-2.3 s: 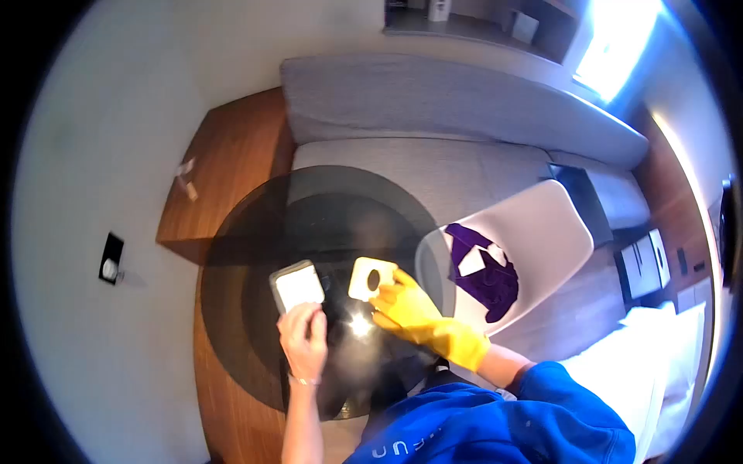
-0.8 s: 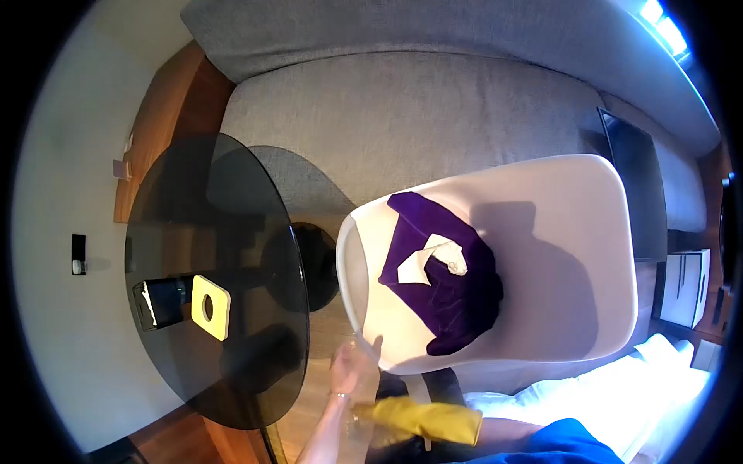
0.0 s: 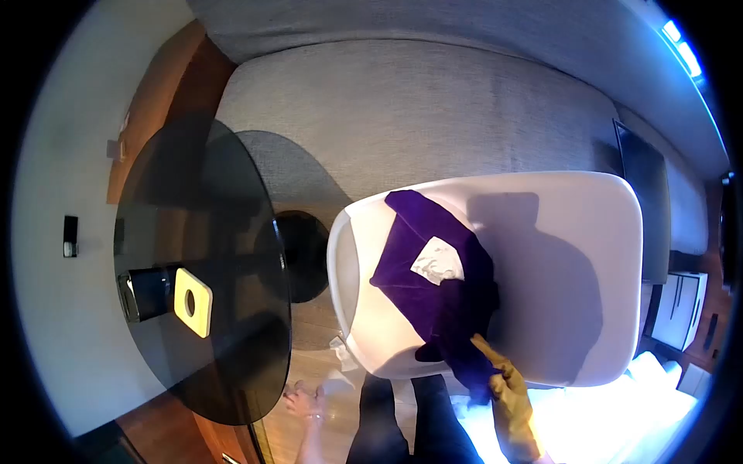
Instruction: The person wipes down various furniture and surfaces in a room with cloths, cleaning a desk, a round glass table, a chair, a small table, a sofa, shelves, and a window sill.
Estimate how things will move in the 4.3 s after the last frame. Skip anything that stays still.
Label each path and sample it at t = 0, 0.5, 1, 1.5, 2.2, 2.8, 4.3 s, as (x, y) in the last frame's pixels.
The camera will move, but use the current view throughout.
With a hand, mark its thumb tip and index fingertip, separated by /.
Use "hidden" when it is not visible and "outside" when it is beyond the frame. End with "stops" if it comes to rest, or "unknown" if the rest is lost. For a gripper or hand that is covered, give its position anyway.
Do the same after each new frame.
dark purple cloth: (467, 342) (477, 366) (475, 380) (485, 326) (404, 284) (491, 283) (652, 259)
purple cloth: (416, 241) (416, 241) (436, 261) (340, 357) (380, 376) (377, 367) (617, 271)
left hand: (318, 383)/(299, 376) (446, 285)/(447, 276) (470, 259)/(435, 221) (347, 367)/(330, 356) (359, 361)/(377, 358) (370, 350)/(371, 348) (634, 277)/(619, 262)
right hand: (493, 373)/(488, 365) (505, 381)/(524, 364) (519, 392)/(509, 390) (494, 341)/(520, 315) (350, 340)/(348, 335) (459, 307)/(483, 286) (652, 285)/(671, 264)

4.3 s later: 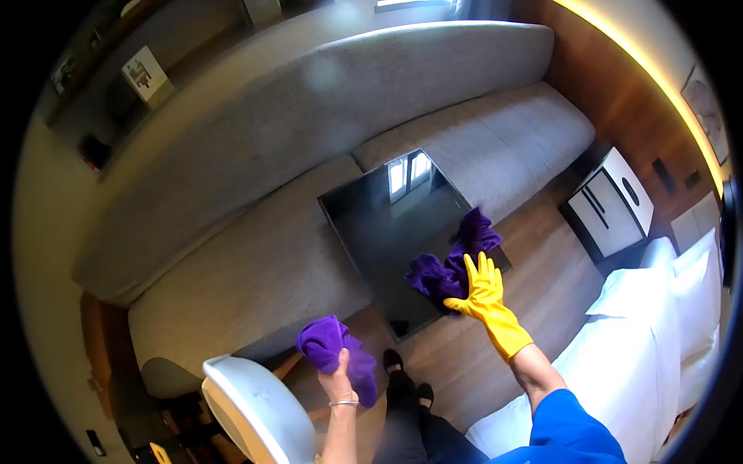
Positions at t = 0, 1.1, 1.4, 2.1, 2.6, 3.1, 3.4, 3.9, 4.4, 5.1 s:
dark purple cloth: (450, 264) (411, 193) (428, 177) (466, 209) (450, 128) (399, 126) (416, 120) (433, 219) (407, 196) (468, 262)
purple cloth: (337, 351) (303, 280) (285, 252) stops
left hand: (346, 351)/(331, 344) (325, 265)/(294, 276) (413, 229)/(385, 212) (451, 230)/(467, 221) (382, 150)/(392, 127) (313, 97)/(322, 95) (362, 174)/(358, 187) (382, 247)/(358, 236) (377, 365)/(365, 368) (282, 263)/(257, 251)
right hand: (449, 302)/(469, 254) (431, 192)/(414, 181) (454, 129)/(440, 128) (488, 188)/(491, 198) (525, 125)/(476, 138) (470, 77)/(457, 68) (512, 110)/(502, 99) (487, 194)/(486, 169) (407, 197)/(397, 180) (470, 263)/(456, 257)

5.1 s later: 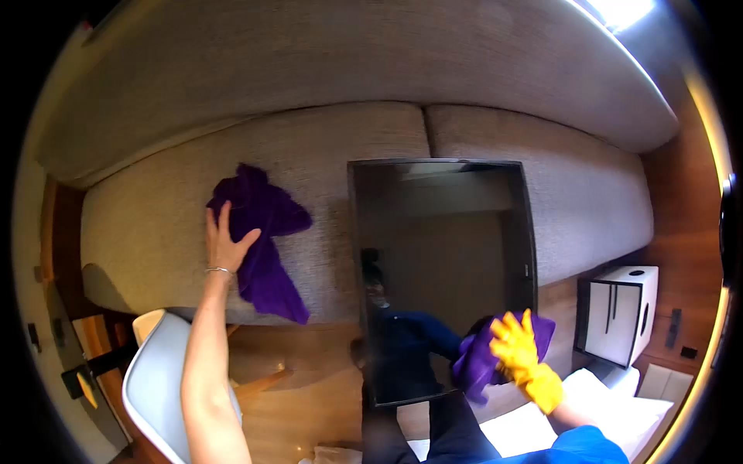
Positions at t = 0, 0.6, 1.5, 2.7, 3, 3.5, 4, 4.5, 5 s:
dark purple cloth: (493, 351) (380, 296) (393, 343) (278, 370) (198, 171) (159, 131) (86, 112) (109, 222) (109, 222)
purple cloth: (261, 232) (266, 274) outside outside hidden (49, 363) hidden (28, 281) (48, 305)
left hand: (254, 232)/(225, 201) (250, 305)/(234, 294) outside outside unknown
right hand: (494, 350)/(485, 341) (381, 339)/(358, 314) (380, 412)/(367, 397) (136, 455)/(141, 439) (62, 251)/(72, 227) unknown

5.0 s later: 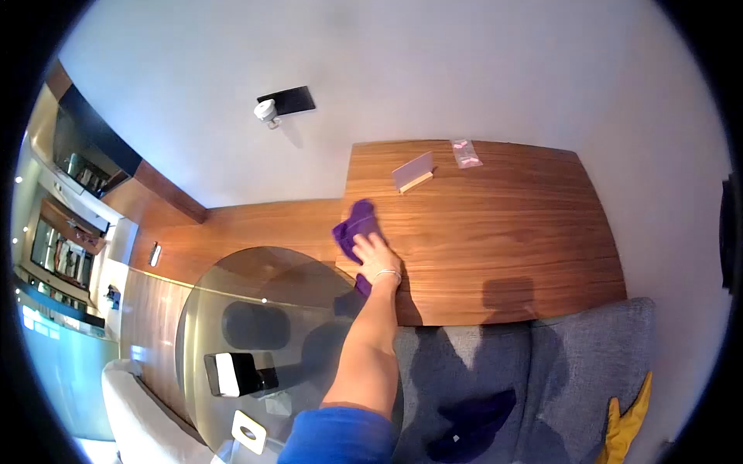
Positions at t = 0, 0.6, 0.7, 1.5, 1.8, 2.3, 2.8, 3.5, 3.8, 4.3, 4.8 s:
purple cloth: (358, 238) (364, 264) (412, 253) (494, 249) (494, 249) (494, 249) (494, 249) (494, 249) (494, 249) (494, 249) (499, 241)
sign card with wooden base: (413, 173) (413, 173) (413, 173) (421, 195) (412, 342) (298, 421) (301, 415) stops
small pink plastic packet: (466, 153) (466, 153) (466, 153) (466, 153) (466, 153) (466, 153) (466, 153) (454, 207) (395, 303) (280, 404) (271, 423)
left hand: (385, 252)/(370, 235) (403, 253)/(379, 248) (454, 245)/(431, 230) (418, 215)/(408, 210) (415, 364)/(396, 355) (317, 444)/(282, 427) (459, 204)/(449, 179) (468, 227)/(464, 221) (384, 285)/(376, 285) (286, 392)/(270, 393) (515, 266)/(511, 226)
right hand: (621, 406)/(651, 376) (619, 407)/(651, 377) (618, 406)/(650, 377) (613, 404)/(648, 381) (622, 399)/(649, 372) (624, 404)/(653, 378) (619, 401)/(650, 371) (623, 396)/(652, 366) (628, 393)/(655, 364) (623, 399)/(653, 373) (618, 398)/(652, 370)

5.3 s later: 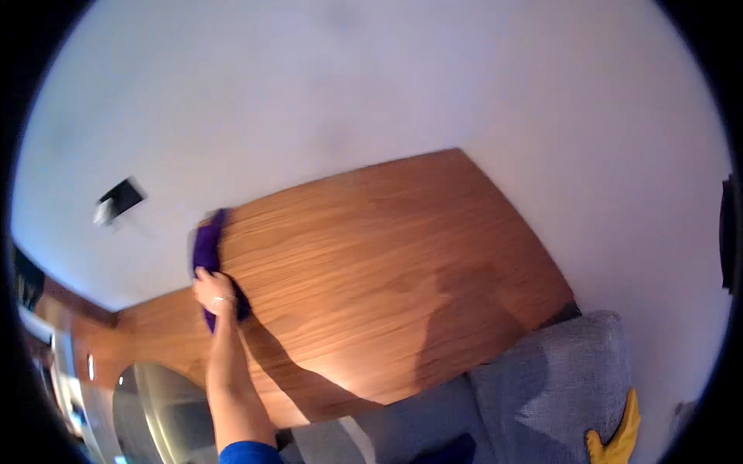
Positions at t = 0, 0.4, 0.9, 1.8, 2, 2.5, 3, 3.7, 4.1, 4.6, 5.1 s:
purple cloth: (215, 261) (443, 192) (395, 325) outside hidden (573, 360) (555, 323) (610, 432) outside hidden outside
left hand: (214, 274)/(198, 269) (473, 211)/(473, 198) (371, 369)/(385, 354) unknown

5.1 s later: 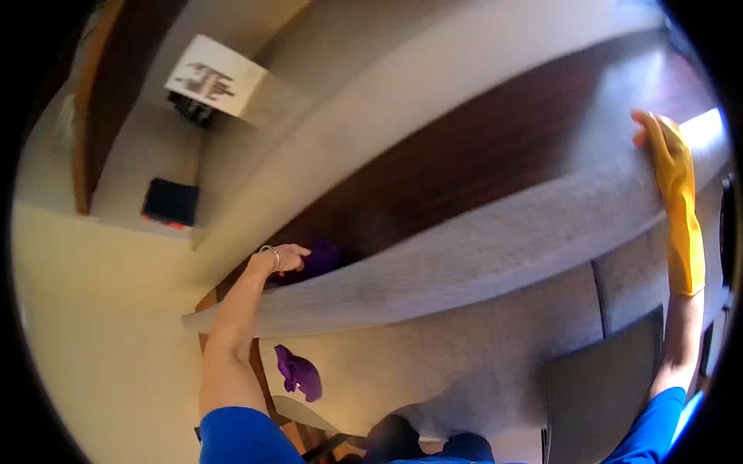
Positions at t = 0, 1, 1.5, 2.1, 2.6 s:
purple cloth: (311, 260) (206, 197) (223, 133) (225, 158) (272, 56)
left hand: (294, 269)/(308, 258) (214, 174)/(205, 159) (224, 113)/(209, 116) (245, 143)/(228, 132) (283, 46)/(268, 49)
right hand: (650, 126)/(641, 116) (531, 159)/(530, 167) (533, 150)/(531, 162) (569, 151)/(567, 161) (624, 104)/(624, 92)

